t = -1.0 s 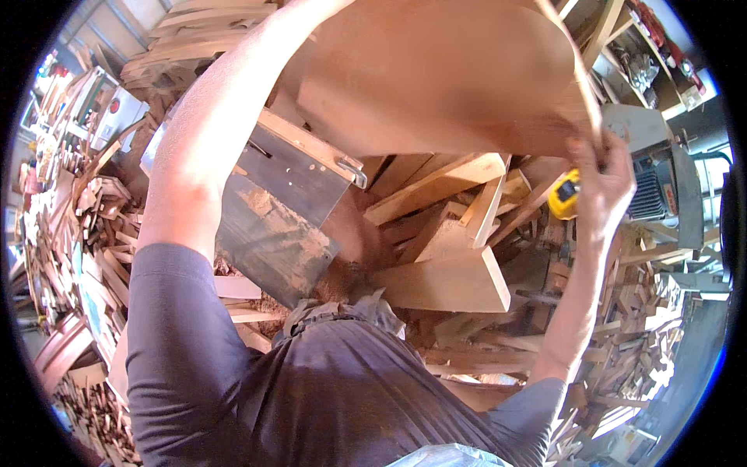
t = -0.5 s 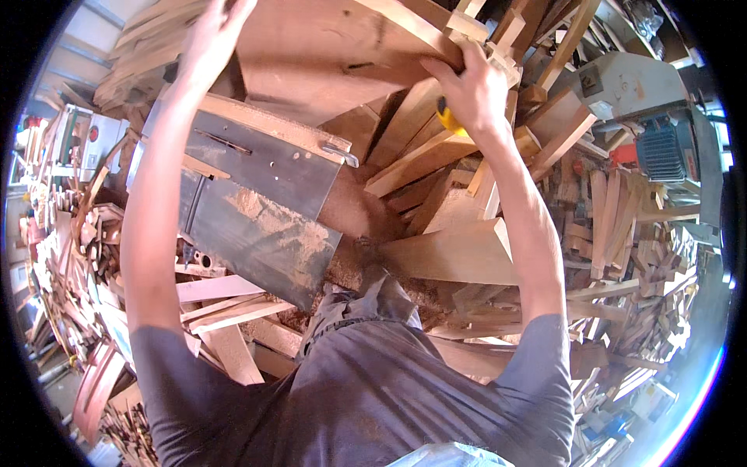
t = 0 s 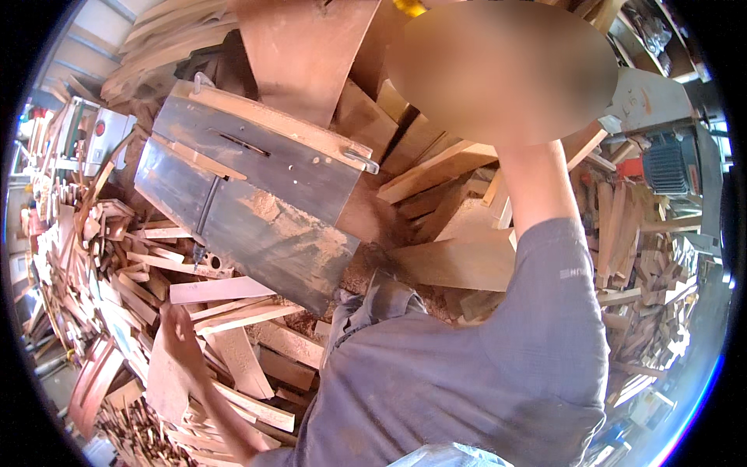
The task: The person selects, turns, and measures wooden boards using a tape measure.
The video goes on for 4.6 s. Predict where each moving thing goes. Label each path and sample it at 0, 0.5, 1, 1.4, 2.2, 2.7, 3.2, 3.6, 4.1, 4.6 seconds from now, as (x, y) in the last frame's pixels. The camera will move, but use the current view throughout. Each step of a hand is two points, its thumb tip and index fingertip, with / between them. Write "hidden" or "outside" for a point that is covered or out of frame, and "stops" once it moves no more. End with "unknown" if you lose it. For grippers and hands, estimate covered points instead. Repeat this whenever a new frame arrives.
yellow tape measure: (410, 7) (469, 121) (405, 307) (346, 364) (317, 348) (341, 316) (322, 334) (327, 358) (345, 356) (328, 362)
left hand: (183, 310)/(171, 300) (325, 388)/(325, 390) (320, 354)/(317, 349) (316, 374)/(317, 364) (288, 400)/(291, 395) (316, 450)/(320, 445) (297, 403)/(303, 407) (263, 406)/(268, 405) (259, 395)/(261, 394) (253, 402)/(257, 393)
right hand: outside (435, 82)/(446, 78) (373, 295)/(371, 298) (301, 365)/(305, 343) (302, 362)/(312, 354) (329, 328)/(336, 326) (307, 334)/(315, 334) (316, 348)/(322, 352) (333, 344)/(341, 345) (316, 351)/(325, 352)

